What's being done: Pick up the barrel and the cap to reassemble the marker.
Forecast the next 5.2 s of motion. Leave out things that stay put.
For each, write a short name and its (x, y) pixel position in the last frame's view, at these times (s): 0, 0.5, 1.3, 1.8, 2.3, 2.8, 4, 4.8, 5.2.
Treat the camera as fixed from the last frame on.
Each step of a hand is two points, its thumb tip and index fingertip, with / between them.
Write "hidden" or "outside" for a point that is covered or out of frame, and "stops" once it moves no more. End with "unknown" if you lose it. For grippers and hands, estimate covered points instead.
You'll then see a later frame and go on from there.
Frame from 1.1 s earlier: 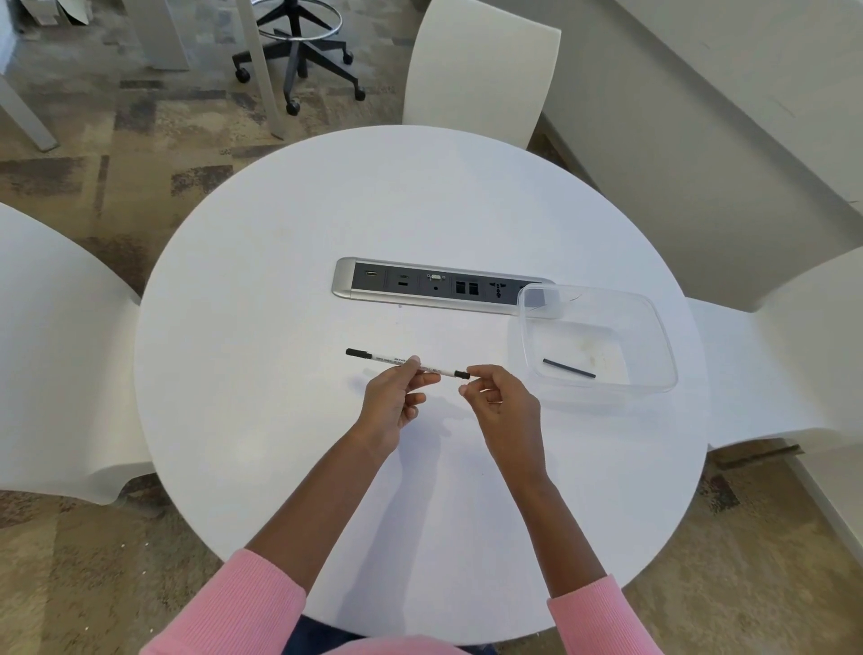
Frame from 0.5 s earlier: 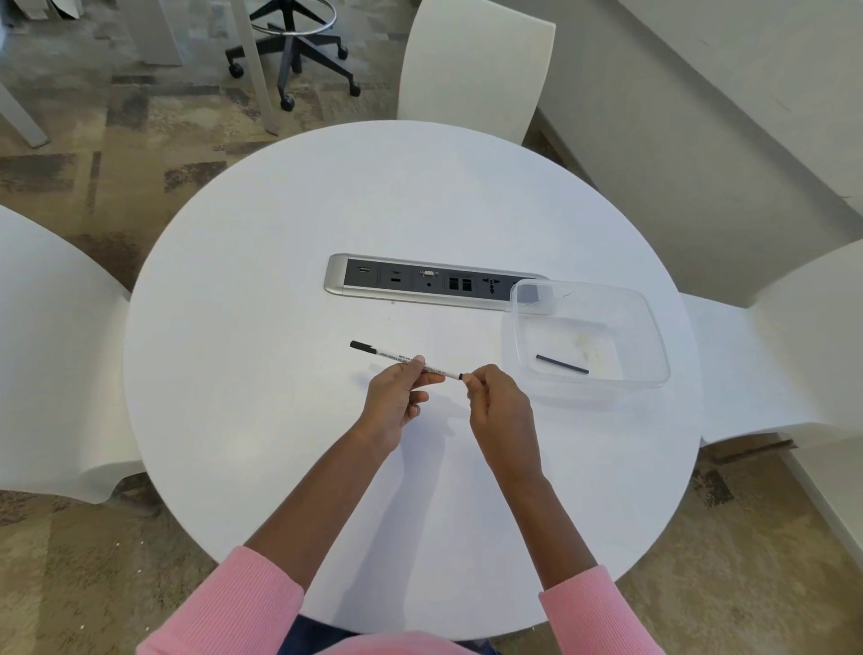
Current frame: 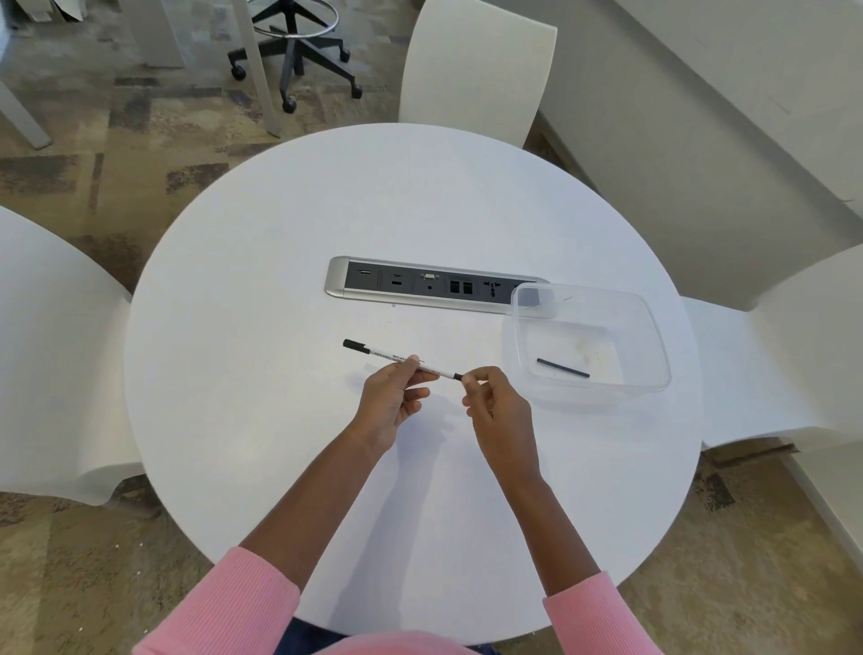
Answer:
white marker with black cap: (403, 361) (397, 351) (404, 333) (403, 337) (405, 339) (405, 341) (416, 339) (422, 335) (414, 334)
left hand: (417, 354)/(427, 363) (426, 358)/(433, 359) (440, 348)/(447, 348) (433, 350)/(440, 350) (440, 352)/(446, 353) (439, 354)/(447, 357) (451, 360)/(457, 358) (458, 361)/(464, 360) (453, 350)/(460, 352)
right hand: (468, 376)/(461, 383) (454, 383)/(450, 379) (469, 362)/(459, 390) (455, 374)/(455, 389) (470, 362)/(452, 402) (466, 378)/(455, 399) (471, 388)/(469, 402) (471, 380)/(472, 406) (478, 370)/(463, 397)

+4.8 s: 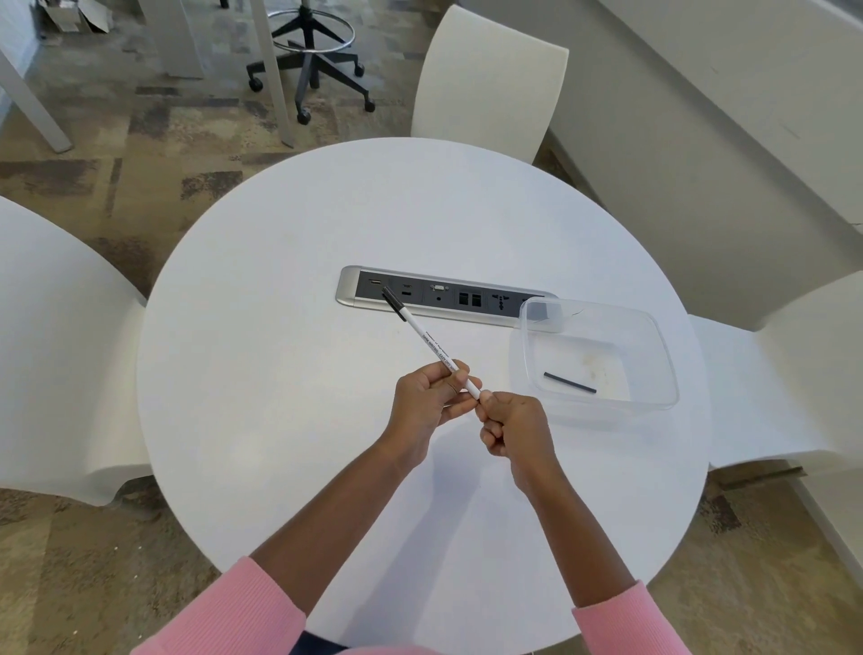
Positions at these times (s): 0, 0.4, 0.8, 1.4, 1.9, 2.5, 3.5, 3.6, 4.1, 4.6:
white marker with black cap: (433, 346) (425, 344) (425, 346) (430, 348) (422, 347) (425, 343) (425, 350) (428, 356) (452, 381) (446, 386)
left hand: (468, 373)/(474, 372) (463, 362)/(470, 364) (460, 360)/(469, 363) (468, 370)/(475, 375) (458, 363)/(469, 367) (458, 358)/(470, 368) (447, 373)/(454, 382) (448, 380)/(453, 392) (440, 397)/(442, 399) (418, 398)/(397, 396)
right hand: (480, 392)/(481, 418) (488, 383)/(472, 409) (483, 390)/(478, 398) (480, 395)/(481, 419) (481, 390)/(476, 410) (496, 379)/(462, 413) (474, 387)/(451, 428) (471, 385)/(452, 408) (447, 386)/(448, 392) (446, 393)/(452, 387)

